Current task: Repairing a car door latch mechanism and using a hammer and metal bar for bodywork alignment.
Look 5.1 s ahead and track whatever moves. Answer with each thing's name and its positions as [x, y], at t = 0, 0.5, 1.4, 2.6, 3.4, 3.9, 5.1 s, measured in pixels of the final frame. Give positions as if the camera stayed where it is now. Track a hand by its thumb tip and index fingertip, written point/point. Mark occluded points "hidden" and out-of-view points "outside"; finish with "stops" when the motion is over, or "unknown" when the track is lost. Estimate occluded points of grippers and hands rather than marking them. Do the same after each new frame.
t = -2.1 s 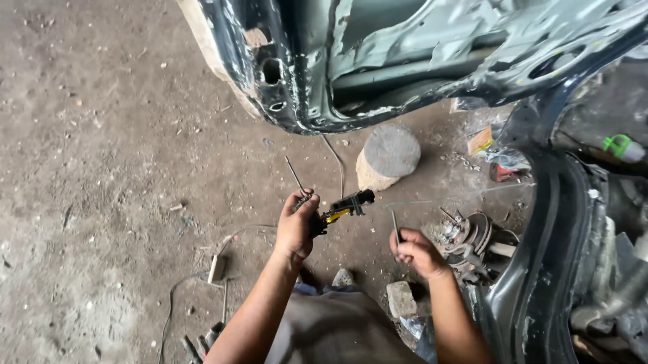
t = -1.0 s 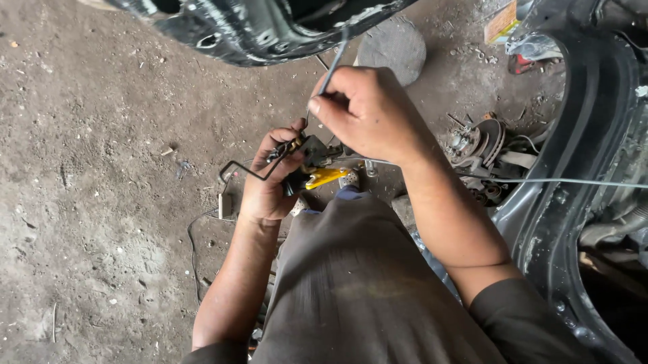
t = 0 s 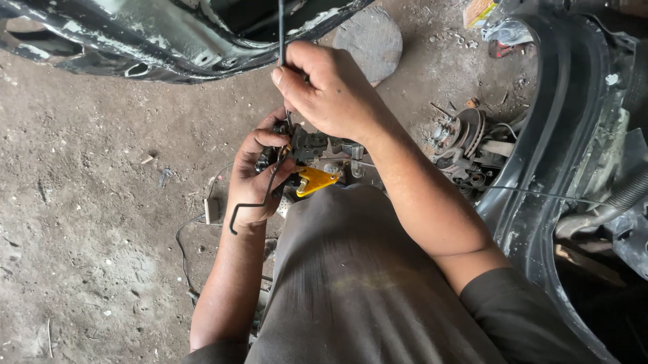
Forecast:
door latch assembly with yellow lever: [309, 157] [312, 154] [315, 157] [318, 149] [325, 154] [328, 160] [320, 158]
thick dark bent metal rod: [281, 45] [277, 46] [291, 50] [317, 77] [290, 67] [312, 52] [353, 84]
thin bent rod with looped end: [263, 203] [263, 207] [265, 187] [315, 65] [300, 67] [321, 60] [362, 80]
left hand: [295, 165]/[283, 146] [295, 166]/[284, 148] [299, 168]/[292, 144] [311, 158]/[296, 115] [315, 176]/[301, 117] [321, 182]/[309, 123] [324, 187]/[308, 129]
right hand: [274, 76]/[285, 85] [271, 75]/[287, 86] [292, 85]/[312, 97] [301, 105]/[316, 107] [290, 86]/[298, 100] [308, 76]/[312, 94] [358, 92]/[353, 107]

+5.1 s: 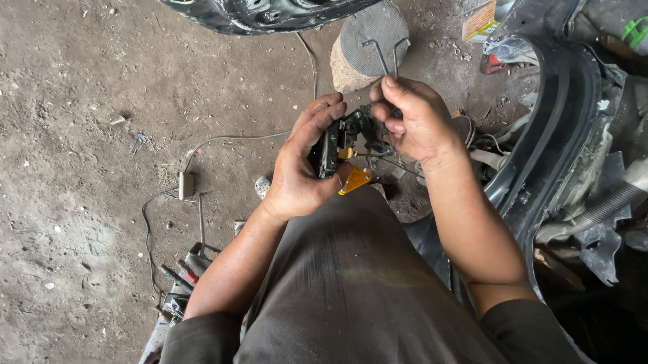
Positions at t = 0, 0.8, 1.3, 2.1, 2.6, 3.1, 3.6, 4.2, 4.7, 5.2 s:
door latch assembly with yellow lever: [346, 140] [346, 129] [358, 131] [363, 126] [363, 125] [355, 114] [360, 124] [362, 139] [356, 158] [363, 154]
thick dark bent metal rod: [386, 71] [390, 110] [394, 123] [397, 119] [405, 110] [386, 128] [389, 134] [393, 139] [389, 105] [384, 81]
thin bent rod with looped end: [396, 69] [410, 112] [420, 120] [420, 113] [427, 113] [420, 142] [427, 145] [443, 148] [431, 114] [423, 91]
left hand: [343, 170]/[342, 107] [334, 160]/[326, 103] [336, 165]/[339, 108] [343, 162]/[344, 108] [348, 157]/[347, 104] [344, 148]/[347, 104] [341, 159]/[336, 112] [341, 174]/[350, 135] [345, 177]/[360, 134] [342, 176]/[357, 132]
right hand: [389, 81]/[379, 95] [376, 124]/[361, 132] [389, 130]/[376, 147] [393, 124]/[379, 142] [395, 121]/[378, 135] [384, 134]/[369, 149] [387, 143]/[363, 150] [395, 148]/[380, 159] [392, 119]/[386, 143] [399, 91]/[386, 123]

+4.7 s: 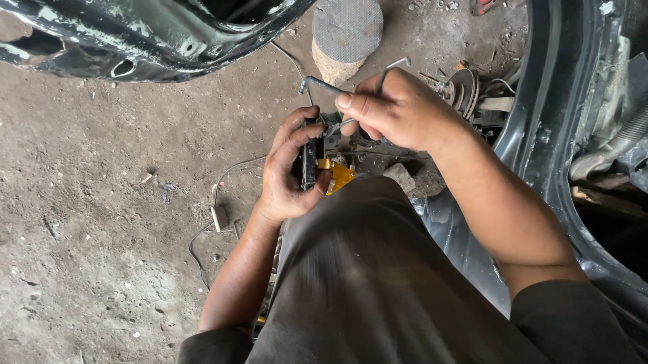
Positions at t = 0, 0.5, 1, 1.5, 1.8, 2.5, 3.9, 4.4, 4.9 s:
door latch assembly with yellow lever: [326, 152] [331, 145] [307, 143] [298, 136] [291, 131] [289, 135] [311, 154] [302, 144] [307, 138]
thick dark bent metal rod: [336, 90] [323, 69] [304, 71] [323, 94] [326, 100] hidden [357, 83] [366, 118] [372, 131]
thin bent rod with looped end: [381, 84] [364, 65] [341, 65] [351, 88] [355, 98] hidden [273, 83] [262, 81] [268, 83]
left hand: [324, 172]/[320, 128] [321, 173]/[316, 126] [303, 166]/[291, 121] [300, 167]/[285, 135] [295, 164]/[273, 134] [280, 170]/[257, 134] [304, 182]/[281, 123] [298, 175]/[273, 122] [303, 172]/[277, 123]
right hand: [341, 103]/[350, 127] [336, 74]/[345, 107] [301, 88]/[322, 109] [317, 119]/[333, 118] [325, 121]/[332, 138] [337, 100]/[335, 117] [357, 93]/[342, 100] [351, 123]/[336, 123] [356, 130]/[342, 130]

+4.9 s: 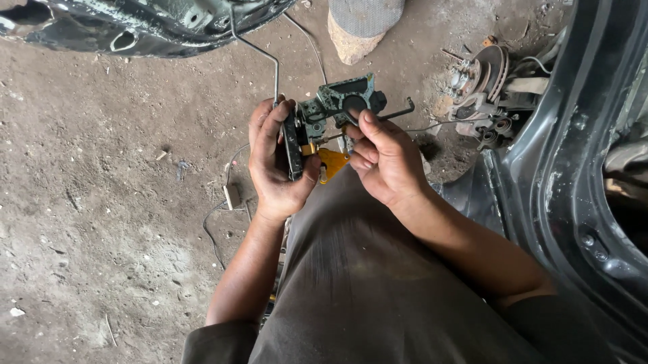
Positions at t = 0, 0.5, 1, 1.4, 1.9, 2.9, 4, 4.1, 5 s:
door latch assembly with yellow lever: [317, 123] [332, 131] [337, 129] [338, 125] [340, 144] [319, 152] [284, 160] [283, 159] [297, 155]
thick dark bent metal rod: [387, 116] [388, 131] [397, 129] [402, 138] [390, 109] [291, 118] [234, 185] [229, 181] [276, 152]
thin bent rod with looped end: [275, 63] [314, 73] [317, 71] [316, 68] [349, 82] [292, 73] [289, 80] [288, 81] [254, 90]
left hand: [312, 159]/[285, 107] [324, 166]/[305, 111] [331, 165]/[313, 113] [332, 161]/[314, 111] [343, 165]/[334, 117] [311, 136]/[295, 103] [266, 172]/[251, 145] [260, 168]/[249, 142] [295, 155]/[273, 126]
right hand: [370, 115]/[354, 115] [364, 128]/[357, 139] [375, 125]/[376, 141] [370, 134]/[364, 144] [354, 127]/[361, 133] [295, 146]/[304, 130] [282, 86]/[292, 97] [284, 95]/[296, 106] [254, 117]/[283, 120]

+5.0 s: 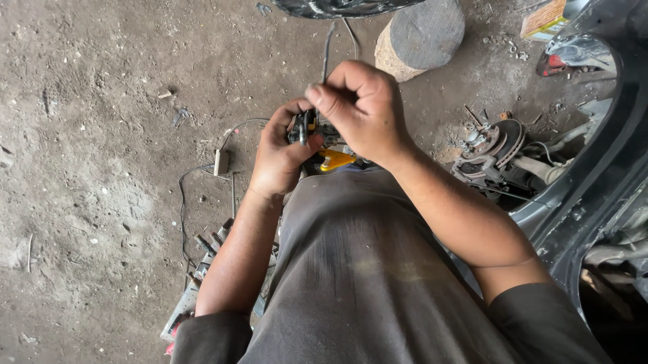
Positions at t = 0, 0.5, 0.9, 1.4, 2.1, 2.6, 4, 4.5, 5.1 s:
door latch assembly with yellow lever: [322, 144] [320, 110] [325, 105] [330, 102] [378, 102] [372, 107] [370, 132] [369, 108] [470, 35]
thick dark bent metal rod: [304, 131] [285, 116] [298, 112] [291, 101] [342, 89] [306, 93] [325, 116] [313, 73] outside
thin bent rod with looped end: [325, 66] [327, 135] [332, 142] [316, 128] [387, 148] [353, 159] [379, 55] [353, 86] outside
left hand: [322, 142]/[312, 106] [310, 128]/[289, 97] [314, 122]/[293, 85] [318, 115]/[298, 79] [357, 115]/[348, 67] [338, 113]/[338, 64] [347, 132]/[352, 85] [337, 101]/[337, 61] outside
right hand: [313, 91]/[336, 105] [321, 149]/[326, 140] [322, 160]/[316, 136] [430, 108]/[387, 103] [383, 157]/[388, 147] [353, 177]/[350, 163] [398, 36]/[385, 69] [418, 184]/[411, 181] [490, 56]/[525, 20]

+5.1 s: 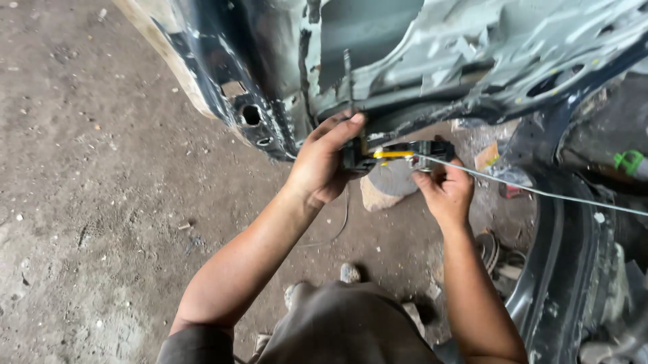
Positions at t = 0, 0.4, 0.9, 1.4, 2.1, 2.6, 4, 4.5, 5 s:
door latch assembly with yellow lever: [390, 157] [395, 103] [381, 83] [381, 65] [366, 18] [365, 15] [347, 13] [347, 15] [370, 11]
thick dark bent metal rod: [349, 81] [357, 18] [340, 59] [326, 7] hidden hidden hidden hidden hidden
thin bent rod with looped end: [333, 127] [343, 81] [357, 12] hidden hidden hidden hidden hidden hidden
left hand: [356, 118]/[362, 118] [356, 49]/[367, 64] [316, 48]/[355, 58] [333, 52]/[332, 51] [361, 29]/[346, 22] [361, 24]/[340, 14] [371, 74]/[283, 43] [370, 85]/[291, 54] [380, 90]/[322, 48]
right hand: [413, 171]/[429, 152] [416, 116]/[432, 96] [414, 96]/[420, 82] [418, 68]/[420, 54] [403, 36]/[409, 15] [397, 36]/[413, 17] [379, 25]/[394, 21] [381, 27]/[393, 32] [405, 24]/[414, 29]

